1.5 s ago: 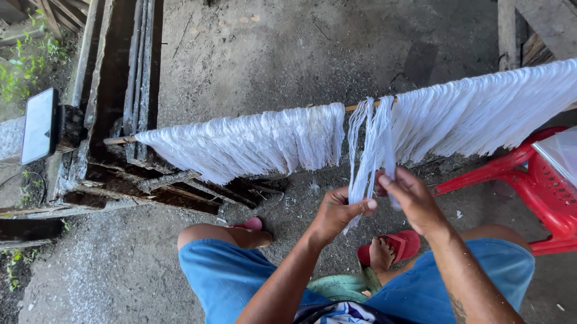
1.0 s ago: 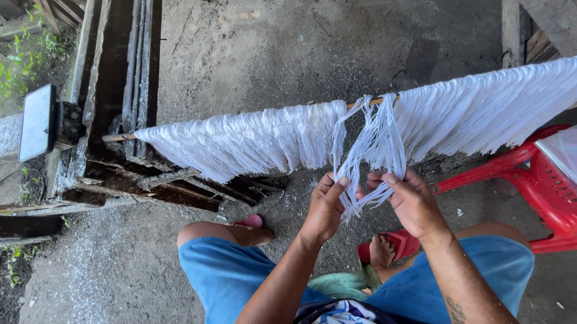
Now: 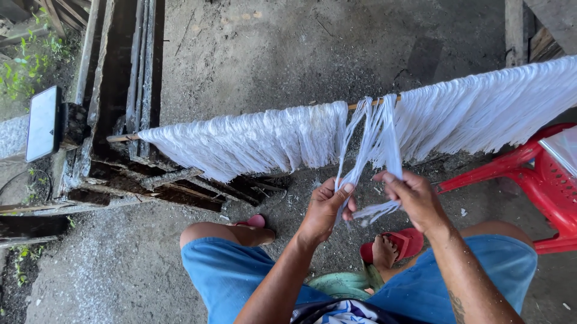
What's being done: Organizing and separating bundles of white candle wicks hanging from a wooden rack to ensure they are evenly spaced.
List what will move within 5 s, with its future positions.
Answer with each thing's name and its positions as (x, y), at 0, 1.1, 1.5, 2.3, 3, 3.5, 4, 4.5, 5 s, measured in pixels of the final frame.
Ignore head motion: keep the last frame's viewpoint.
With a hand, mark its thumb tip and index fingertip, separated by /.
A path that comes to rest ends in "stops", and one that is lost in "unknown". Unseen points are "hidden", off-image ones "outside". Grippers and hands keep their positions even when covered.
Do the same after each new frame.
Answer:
left hand: (351, 186)/(351, 188) (349, 187)/(352, 188) (355, 193)/(353, 192) (373, 175)/(371, 173) (350, 185)/(352, 190) (330, 181)/(333, 186) (342, 187)/(344, 190) (344, 195)/(348, 193) (347, 195)/(351, 201)
right hand: (390, 176)/(380, 179) (379, 182)/(371, 186) (370, 177)/(366, 180) (376, 175)/(369, 176) (354, 178)/(355, 181) (383, 172)/(378, 178) (359, 185)/(353, 190) (361, 201)/(362, 210) (365, 201)/(356, 204)

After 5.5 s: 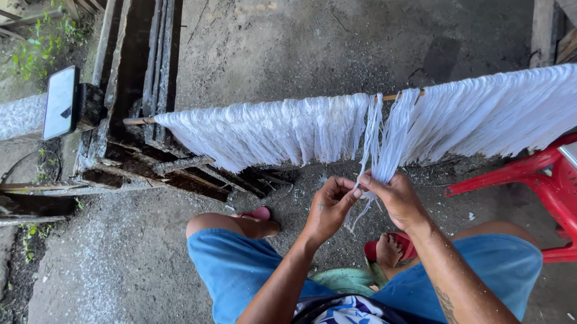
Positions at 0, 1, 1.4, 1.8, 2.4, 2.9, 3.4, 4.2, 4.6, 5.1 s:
left hand: (363, 191)/(357, 187) (357, 211)/(354, 210) (362, 213)/(359, 211) (352, 221)/(350, 220) (350, 219)/(350, 219) (368, 211)/(365, 206) (355, 212)/(355, 214) (363, 201)/(363, 207) (356, 205)/(354, 221) (346, 207)/(359, 208)
right hand: (361, 176)/(362, 177) (367, 204)/(367, 202) (363, 209)/(361, 207) (385, 195)/(387, 195) (370, 203)/(369, 207) (372, 212)/(372, 210) (381, 202)/(379, 202) (385, 194)/(380, 193) (370, 200)/(363, 196) (376, 193)/(376, 196)

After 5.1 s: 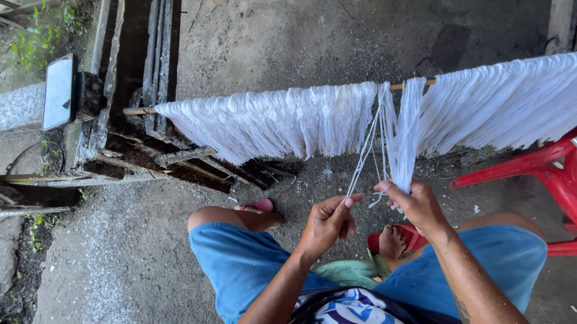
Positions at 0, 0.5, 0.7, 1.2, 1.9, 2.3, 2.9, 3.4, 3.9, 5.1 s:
bundle of white candle wicks: (402, 146) (392, 147) (410, 145) (451, 132) hidden hidden hidden hidden hidden hidden
bundle of white candle wicks: hidden hidden hidden hidden (361, 114) (398, 117) (398, 149) (395, 147) (383, 138) (379, 146)
left hand: (350, 198)/(363, 200) (350, 195)/(361, 190) (341, 197)/(355, 203) (372, 220)/(372, 211) (351, 103)/(355, 84) (368, 104)/(352, 88) (393, 152)/(391, 141) (388, 175)/(388, 183) (377, 162)/(382, 160) (361, 175)/(367, 183)
right hand: (381, 184)/(381, 187) (371, 179)/(368, 182) (403, 171)/(395, 175) (450, 165)/(456, 155) (360, 103)/(364, 94) (399, 96)/(389, 93) (383, 196)/(369, 211) (400, 170)/(399, 166) (430, 164)/(428, 162) (413, 169)/(413, 173)

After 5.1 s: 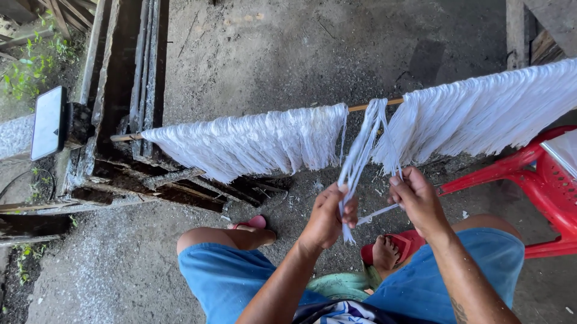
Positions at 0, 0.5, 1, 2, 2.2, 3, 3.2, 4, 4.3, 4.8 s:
bundle of white candle wicks: (360, 158) (367, 160) (363, 156) (370, 155) (371, 155) (367, 160) (370, 157) (371, 159) (374, 155) (370, 152)
left hand: (344, 187)/(350, 194) (354, 188)/(359, 201) (340, 194)/(345, 206) (357, 196)/(355, 197) (342, 192)/(344, 196) (349, 209)/(359, 223) (358, 203)/(359, 196) (357, 199)/(355, 197) (365, 191)/(364, 189) (363, 176)/(363, 180)
right hand: (394, 179)/(394, 182) (364, 188)/(361, 184) (400, 178)/(403, 181) (357, 193)/(362, 191) (371, 191)/(369, 183) (360, 185)/(354, 184) (360, 184)/(360, 182) (372, 189)/(371, 182) (368, 192)/(370, 182) (375, 186)/(375, 172)

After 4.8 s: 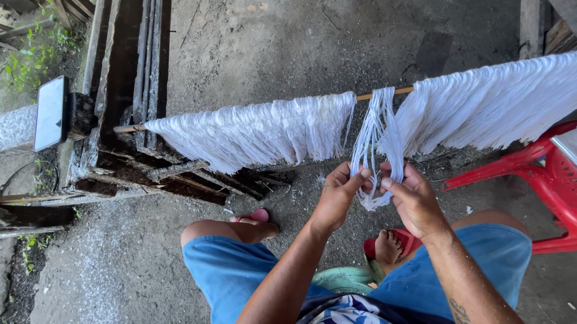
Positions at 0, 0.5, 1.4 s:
left hand: (370, 171)/(369, 175) (351, 173)/(354, 175) (371, 163)/(373, 166)
right hand: (382, 181)/(382, 167) (393, 158)/(393, 163) (390, 161)/(390, 160)

